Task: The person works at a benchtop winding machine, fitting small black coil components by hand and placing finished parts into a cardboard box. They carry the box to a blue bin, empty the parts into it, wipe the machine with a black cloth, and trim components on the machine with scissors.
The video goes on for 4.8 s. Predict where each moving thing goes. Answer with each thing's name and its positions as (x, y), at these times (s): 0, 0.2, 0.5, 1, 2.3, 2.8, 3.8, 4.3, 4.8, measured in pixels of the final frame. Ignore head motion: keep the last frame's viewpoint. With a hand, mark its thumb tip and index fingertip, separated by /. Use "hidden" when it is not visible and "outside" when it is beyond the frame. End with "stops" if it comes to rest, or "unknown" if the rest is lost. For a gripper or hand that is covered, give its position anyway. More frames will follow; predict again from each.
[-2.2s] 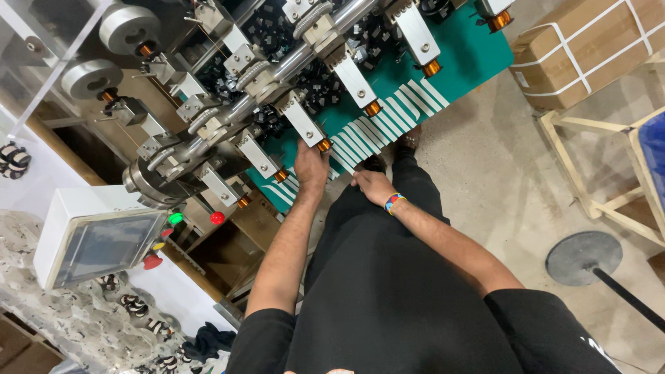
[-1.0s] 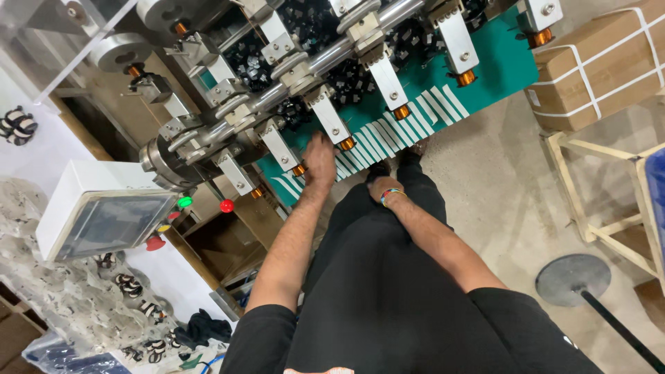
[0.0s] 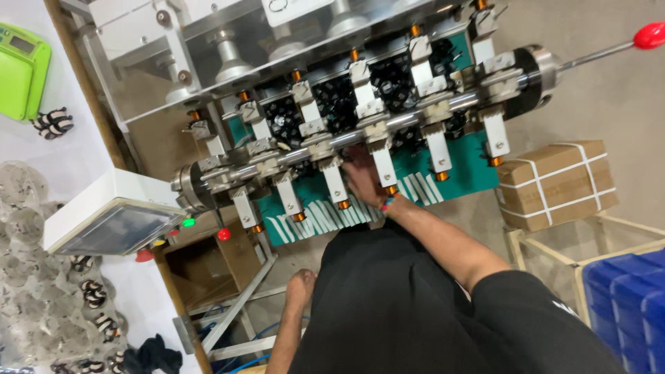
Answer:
black-handled scissors: hidden hidden hidden (478, 196) (606, 85) (483, 73) (386, 108) (360, 141) (299, 138)
left hand: (316, 270)/(313, 270) (332, 264)/(332, 263) (351, 244)/(350, 244) (378, 236)/(377, 236) (475, 51)/(468, 50) (415, 60)/(400, 70) (314, 101)/(303, 110) (294, 106)/(291, 110) (255, 118)/(249, 127)
right hand: (355, 178)/(345, 164) (445, 116)/(434, 104) (457, 100)/(442, 95) (484, 204)/(483, 188) (625, 101)/(598, 63) (501, 93)/(490, 44) (412, 132)/(398, 85) (376, 154)/(358, 125) (322, 155)/(307, 113)

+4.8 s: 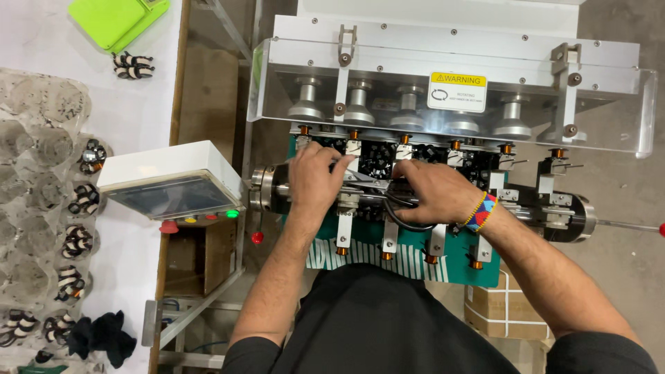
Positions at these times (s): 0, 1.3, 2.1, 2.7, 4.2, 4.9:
black-handled scissors: (383, 192) (353, 191) (421, 303) hidden hidden hidden
small black bobbin with copper winding: (524, 272) (524, 272) (524, 272) (524, 272) (524, 272) (481, 289)
left hand: (352, 160)/(341, 163) (302, 148)/(295, 151) (321, 160)/(318, 157) (436, 186)/(431, 171) (552, 217)/(553, 202) (459, 262)/(446, 262)
right hand: (398, 214)/(399, 175) (359, 226)/(370, 182) (423, 314)/(423, 300) (452, 230)/(451, 215) (484, 299)/(483, 292) (495, 249)/(476, 249)

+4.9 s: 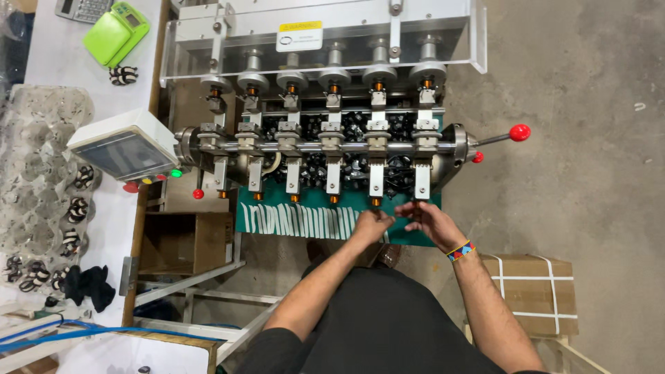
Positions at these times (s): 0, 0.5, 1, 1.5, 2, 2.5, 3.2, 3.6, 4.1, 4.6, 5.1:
small black bobbin with copper winding: (390, 230) (370, 244) (341, 266) (354, 250) (371, 258) (354, 233) (306, 257) (309, 232) (321, 235) (337, 232) (312, 225)
strip of white tape: (385, 229) (385, 229) (385, 229) (385, 229) (385, 229) (385, 229) (385, 229) (385, 229) (387, 231) (350, 256) (337, 242)
left hand: (396, 220)/(387, 223) (297, 110)/(279, 103) (304, 112)/(302, 113) (326, 144)/(319, 146) (368, 267)/(379, 244) (358, 241)/(361, 224) (317, 259)/(328, 244) (323, 243)/(329, 226) (325, 245)/(326, 231) (346, 247)/(344, 221) (331, 238)/(334, 222)
right hand: (423, 202)/(408, 206) (387, 239)/(381, 253) (360, 267)/(354, 280) (375, 241)/(369, 259) (385, 243)/(388, 266) (376, 256)/(375, 260) (335, 248)/(336, 249) (315, 258)/(317, 262) (386, 220)/(389, 212) (351, 245)/(350, 234) (344, 254)/(345, 253)

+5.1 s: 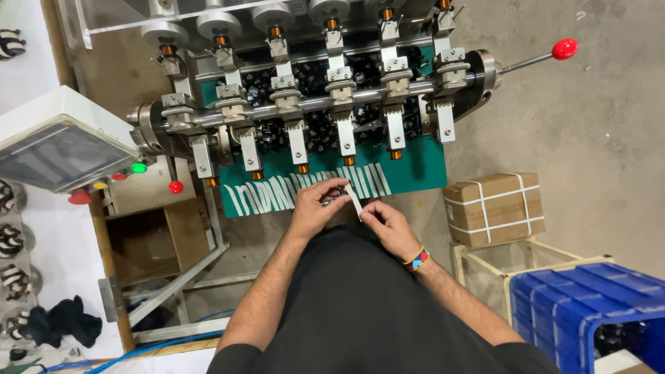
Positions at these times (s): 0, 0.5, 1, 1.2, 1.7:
small black bobbin with copper winding: (341, 190) (336, 213) (352, 213) (400, 191) (410, 165)
strip of white tape: (354, 202) (331, 214) (353, 214) hidden hidden
left hand: (347, 199)/(346, 181) (326, 215)/(337, 197) (350, 218)/(349, 191) (378, 197)/(369, 183) (363, 167)/(362, 167)
right hand: (363, 213)/(362, 211) (348, 208)/(347, 194) (356, 223)/(356, 208) (390, 194)/(395, 185) (406, 177)/(407, 164)

